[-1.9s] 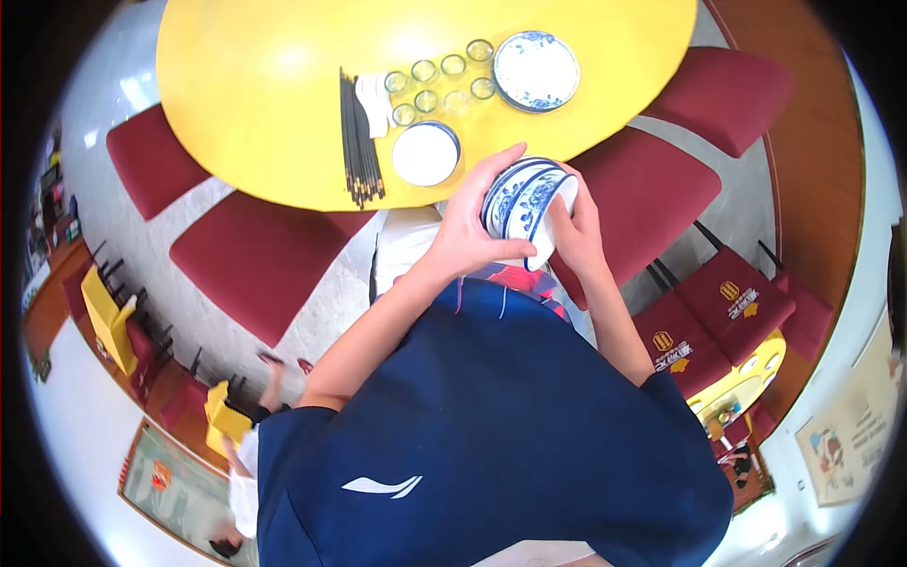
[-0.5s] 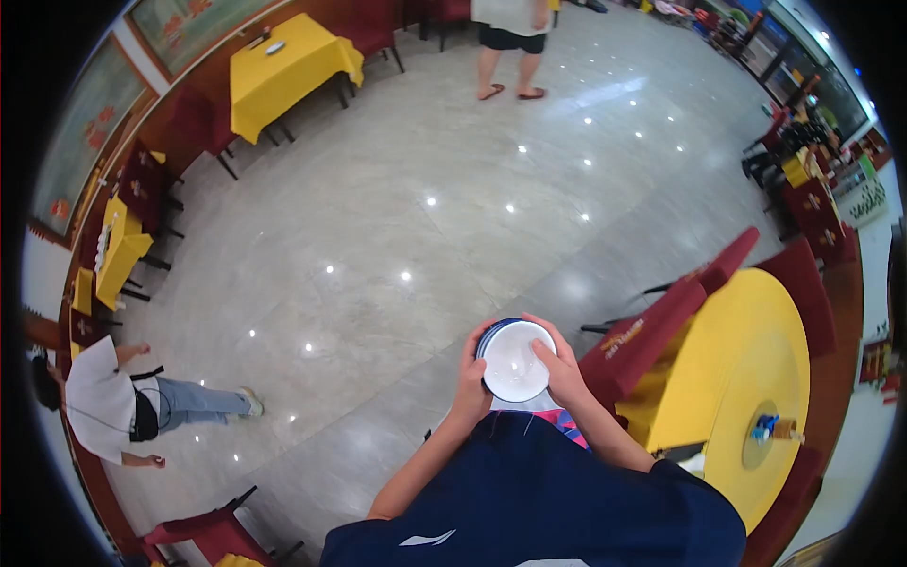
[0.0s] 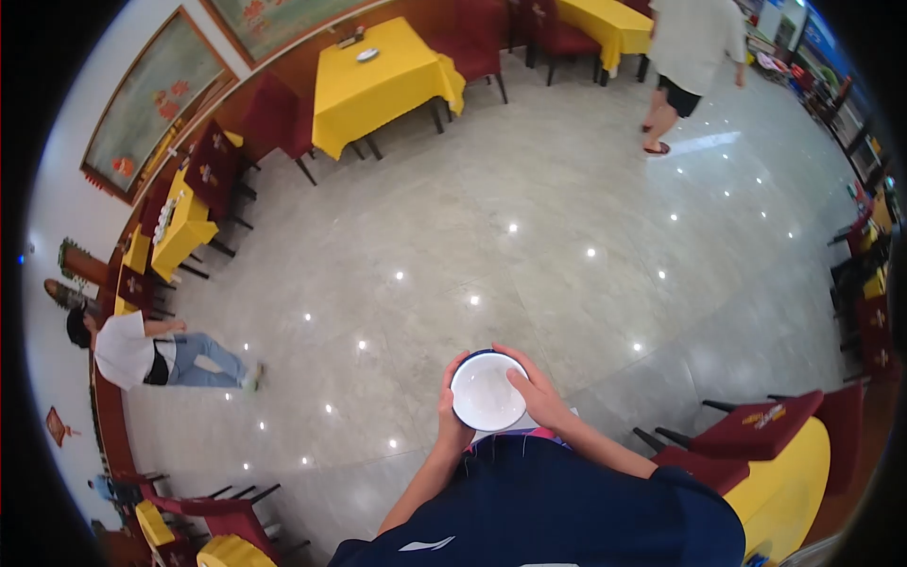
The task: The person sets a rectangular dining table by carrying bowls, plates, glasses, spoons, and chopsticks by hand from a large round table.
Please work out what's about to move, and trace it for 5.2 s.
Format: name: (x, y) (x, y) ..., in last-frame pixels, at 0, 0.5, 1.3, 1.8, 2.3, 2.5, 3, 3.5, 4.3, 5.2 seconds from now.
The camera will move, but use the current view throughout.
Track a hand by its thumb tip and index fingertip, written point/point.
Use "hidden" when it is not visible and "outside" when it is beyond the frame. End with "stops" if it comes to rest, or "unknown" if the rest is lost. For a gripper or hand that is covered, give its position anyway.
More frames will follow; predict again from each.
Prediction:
stack of blue-and-white bowls: (489, 390) (334, 192) (350, 68) (325, 58) (317, 53) (330, 51) (342, 46) (339, 51) (341, 53) hidden
left hand: (444, 385)/(464, 355) (340, 236)/(364, 229) (351, 88)/(364, 93) (323, 80)/(333, 85) (316, 65)/(325, 67) (330, 62)/(337, 63) (341, 58)/(349, 59) (337, 64)/(343, 65) (355, 99)/(351, 91) (450, 109)/(441, 111)
right hand: (509, 370)/(497, 346) (376, 222)/(372, 210) (375, 99)/(378, 95) (343, 82)/(347, 82) (332, 68)/(338, 70) (341, 65)/(346, 68) (350, 62)/(356, 65) (346, 68)/(351, 73) (344, 187)/(351, 191) (381, 205)/(384, 217)

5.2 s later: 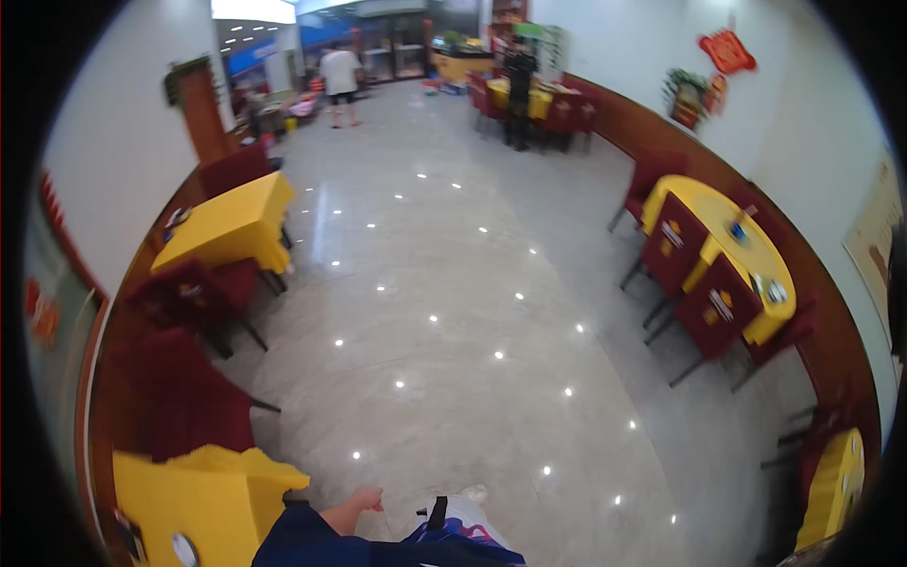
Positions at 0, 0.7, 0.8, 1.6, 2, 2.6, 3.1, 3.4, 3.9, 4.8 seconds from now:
left hand: (382, 490)/(382, 503) (623, 419)/(618, 430) (632, 418)/(627, 429) (643, 395)/(642, 397) (726, 349)/(723, 353) (753, 343)/(751, 346) (763, 320)/(760, 319) (759, 318)/(757, 320) (769, 321)/(766, 326) (773, 319)/(769, 322)
right hand: outside/(546, 566) outside outside (721, 452)/(715, 454) (746, 469)/(744, 466) (780, 410)/(777, 415) (791, 306)/(792, 302) (782, 293)/(780, 284) (779, 291)/(777, 283) (774, 294)/(772, 288)

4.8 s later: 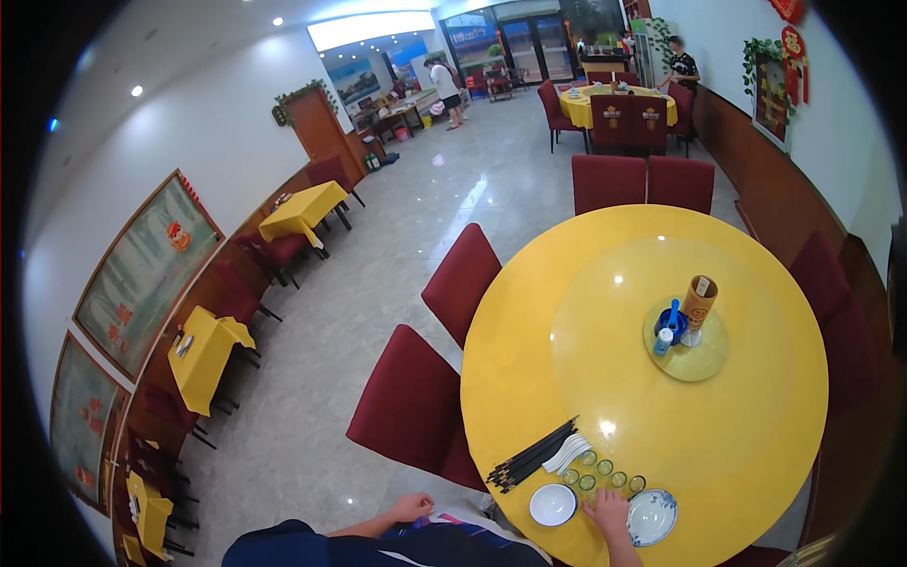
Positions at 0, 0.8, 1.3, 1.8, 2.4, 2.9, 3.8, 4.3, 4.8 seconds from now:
pair of glasses, one clear and one green: (612, 496) (619, 560) hidden hidden outside outside (575, 557) (379, 456) (280, 407)
pair of green-tinted glasses: (578, 479) (582, 481) hidden hidden (585, 481) (584, 476) (501, 477) (325, 472) (256, 433)
left hand: (430, 505)/(431, 503) (573, 478)/(597, 467) unknown
right hand: (584, 506)/(602, 493) (610, 555)/(623, 555) unknown

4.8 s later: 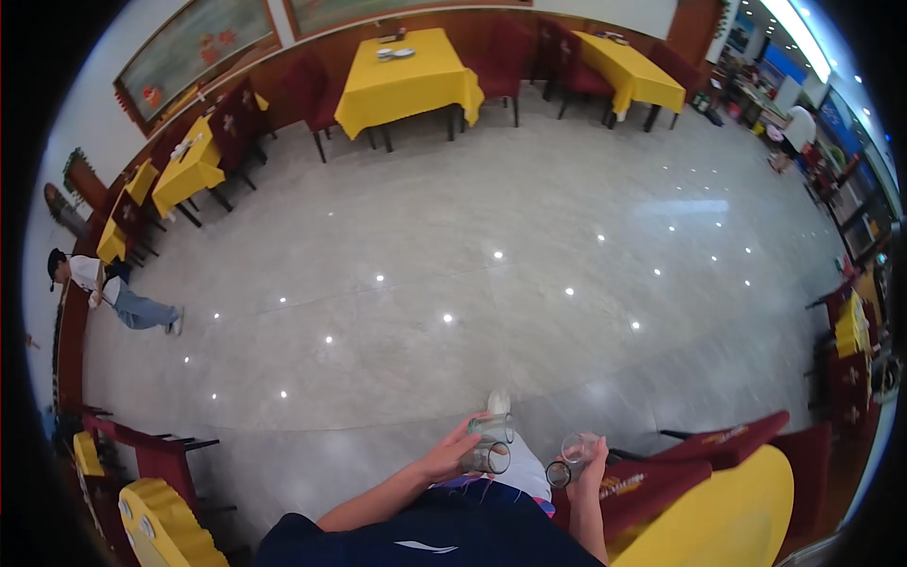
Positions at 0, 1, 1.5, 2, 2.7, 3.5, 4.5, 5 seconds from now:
pair of glasses, one clear and one green: (570, 461) (431, 89) (453, 67) (462, 30) (429, 29) (425, 39) stops
pair of green-tinted glasses: (489, 444) (403, 141) (418, 69) (435, 44) (421, 41) stops
left hand: (478, 432)/(492, 417) (392, 137)/(399, 141) (415, 66)/(416, 68) (432, 41)/(433, 45) (422, 42)/(421, 40) stops
right hand: (607, 438)/(583, 436) (444, 91)/(435, 100) (467, 70)/(458, 77) (466, 32)/(462, 38) (429, 37)/(433, 34) (427, 47)/(429, 42) stops

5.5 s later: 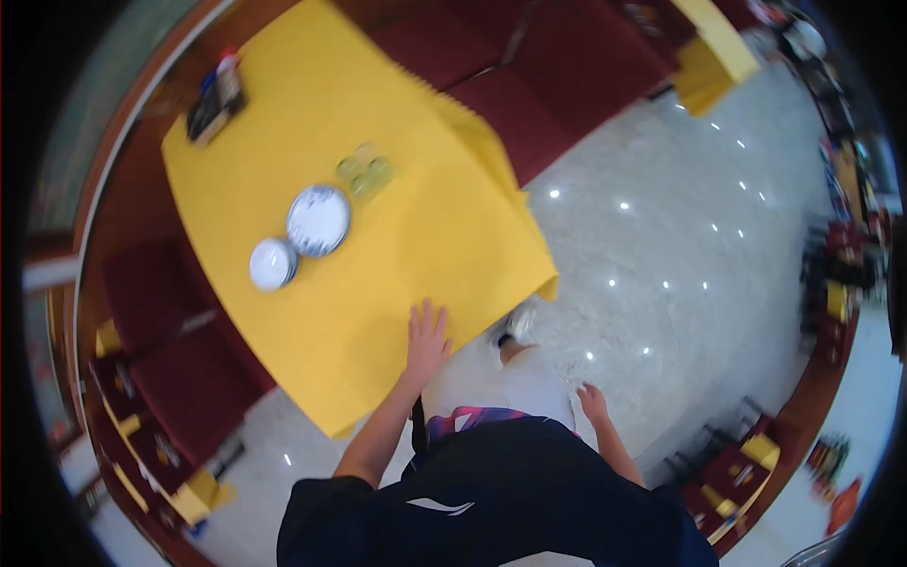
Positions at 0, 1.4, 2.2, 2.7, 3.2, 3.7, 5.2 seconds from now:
left hand: (450, 340)/(444, 308) (628, 442)/(623, 436) (654, 548)/(652, 545) (704, 533)/(704, 528) (695, 557)/(693, 555) (685, 548)/(687, 545) (686, 549)/(688, 544)
right hand: (575, 392)/(581, 382) (596, 528)/(591, 524) (564, 561)/(560, 559) outside outside outside outside

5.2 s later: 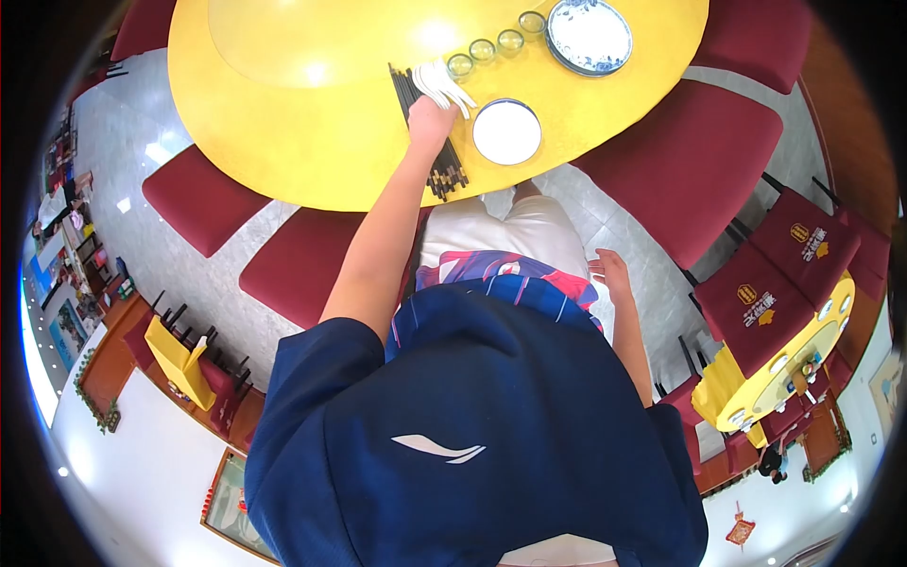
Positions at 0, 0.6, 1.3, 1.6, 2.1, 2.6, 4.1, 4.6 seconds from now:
bunch of white ceramic spoons: (432, 86) (426, 84) (497, 210) (474, 254) (443, 354) (424, 478) (354, 499) (335, 497)
left hand: (458, 107)/(439, 111) (447, 101)/(430, 115) (483, 248)/(475, 233) (483, 286)/(470, 276) (469, 355)/(479, 360) (420, 475)/(430, 483) (352, 499)/(361, 500) (334, 498)/(341, 500)
right hand: (602, 252)/(595, 250) (600, 253)/(593, 251) (549, 160)/(523, 155) (496, 193)/(467, 227) (407, 313)/(423, 335) (380, 472)/(403, 474) (353, 501)/(352, 497) (333, 499)/(333, 496)

